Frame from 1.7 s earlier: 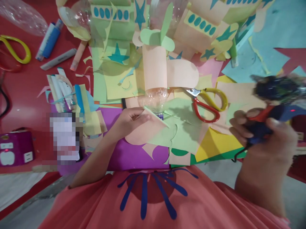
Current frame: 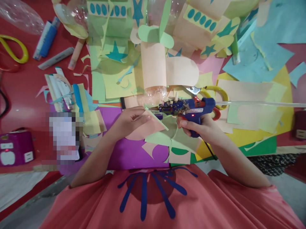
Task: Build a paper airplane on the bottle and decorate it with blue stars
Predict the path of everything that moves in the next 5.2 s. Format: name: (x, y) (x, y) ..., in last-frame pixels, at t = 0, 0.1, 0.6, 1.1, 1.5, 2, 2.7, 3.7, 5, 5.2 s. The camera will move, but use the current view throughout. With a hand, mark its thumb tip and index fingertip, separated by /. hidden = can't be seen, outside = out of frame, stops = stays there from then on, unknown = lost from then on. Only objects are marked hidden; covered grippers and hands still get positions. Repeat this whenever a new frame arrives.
blue hot glue gun: (192, 111) (192, 111) (195, 113) (198, 114) (201, 116) (205, 118) (208, 120) (214, 124) (275, 101) (282, 98)
peach paper wing: (145, 128) (145, 128) (145, 127) (144, 126) (143, 126) (143, 125) (143, 125) (143, 124) (140, 120) (139, 120)
left hand: (148, 115)/(135, 124) (149, 115)/(135, 123) (147, 114)/(134, 122) (147, 113)/(132, 121) (147, 111)/(133, 120) (146, 112)/(133, 120) (146, 112)/(133, 121) (146, 112)/(133, 121) (139, 105)/(135, 113) (139, 107)/(131, 115)
right hand: (176, 123)/(183, 126) (176, 123)/(183, 126) (178, 124)/(185, 128) (180, 125)/(189, 129) (183, 127)/(190, 129) (186, 128)/(194, 133) (188, 130)/(196, 135) (193, 134)/(199, 138) unknown

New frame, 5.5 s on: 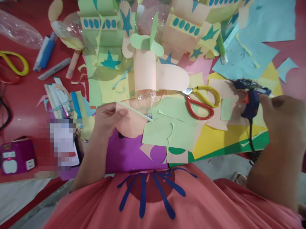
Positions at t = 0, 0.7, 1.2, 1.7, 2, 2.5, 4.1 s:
peach paper wing: (131, 123) (128, 122) (128, 122) (128, 121) (131, 119) (131, 116) (131, 114)
plastic bottle airplane with peach wrap and green tail: (145, 74) (146, 74) (161, 96) (155, 103) (157, 99) stops
left hand: (129, 110)/(123, 116) (125, 106)/(120, 111) (124, 105)/(119, 112) (135, 108)/(132, 108) (138, 106)/(136, 106) (139, 102)/(138, 104) (142, 100)/(139, 102)
right hand: (256, 101)/(266, 108) (163, 94)/(158, 79) (178, 108)/(179, 93) (169, 123)/(172, 97) (171, 119)/(176, 92) stops

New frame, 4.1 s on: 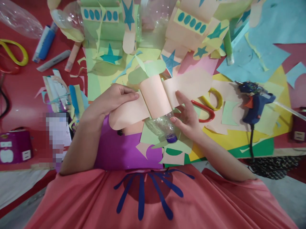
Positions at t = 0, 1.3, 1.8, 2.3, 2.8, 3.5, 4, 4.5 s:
peach paper wing: (129, 112) (117, 88) (116, 90) (116, 90) (111, 95) (112, 95) stops
plastic bottle airplane with peach wrap and green tail: (155, 98) (152, 87) (151, 89) (151, 89) (149, 94) stops
left hand: (140, 98)/(138, 100) (130, 106)/(136, 105) (134, 107)/(122, 125) (138, 106)/(124, 124) (139, 104)/(135, 105) (139, 105)/(131, 110) (139, 105)/(133, 111) (140, 104)/(132, 107)
right hand: (170, 119)/(176, 92) (160, 116)/(165, 87) (158, 118)/(161, 89) (158, 118)/(161, 90) (157, 122)/(159, 93) stops

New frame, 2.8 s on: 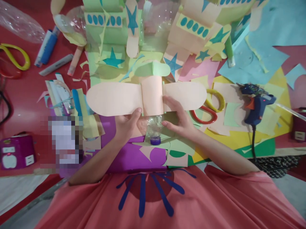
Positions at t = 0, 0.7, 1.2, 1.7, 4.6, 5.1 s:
peach paper wing: (115, 99) (116, 100) (116, 101) (117, 101) (154, 116) (155, 114)
plastic bottle airplane with peach wrap and green tail: (153, 97) (153, 98) (153, 98) (153, 98) (150, 84) (151, 84)
left hand: (143, 107)/(139, 108) (143, 108)/(135, 113) (143, 108)/(136, 114) (144, 108)/(136, 110) (142, 109)/(149, 96) (148, 110)/(149, 97)

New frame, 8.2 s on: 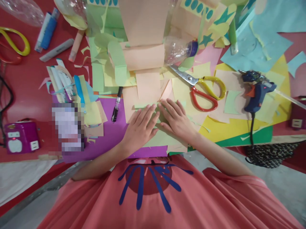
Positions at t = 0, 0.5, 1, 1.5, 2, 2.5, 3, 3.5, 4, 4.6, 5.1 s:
left hand: (157, 127)/(159, 113) (158, 127)/(157, 111) (158, 127)/(157, 111) (158, 128)/(157, 112) (158, 126)/(156, 109) (158, 124)/(156, 106) (158, 124)/(156, 107) (159, 124)/(157, 109) (158, 125)/(156, 107) (148, 125)/(145, 109) (150, 114)/(148, 100)
right hand: (157, 125)/(155, 105) (156, 124)/(156, 104) (157, 123)/(155, 105) (157, 123)/(156, 106) (157, 123)/(156, 107) (159, 122)/(157, 108) (159, 122)/(158, 108) (164, 117)/(159, 111) (173, 115)/(169, 110) (179, 116)/(179, 102) (182, 99)/(176, 102)

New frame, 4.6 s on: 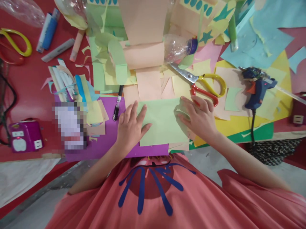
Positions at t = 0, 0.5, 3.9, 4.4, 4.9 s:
light green paper sheet: (162, 122) (163, 121) (160, 50) (160, 50) (158, 52)
scissors with red and yellow handles: (199, 85) (199, 85) hidden hidden (185, 130)
left hand: (149, 123)/(145, 107) (151, 112)/(149, 99) (150, 95)/(145, 87) (150, 96)/(146, 89) (149, 95)/(145, 86)
right hand: (179, 113)/(179, 100) (182, 96)/(176, 100) unknown

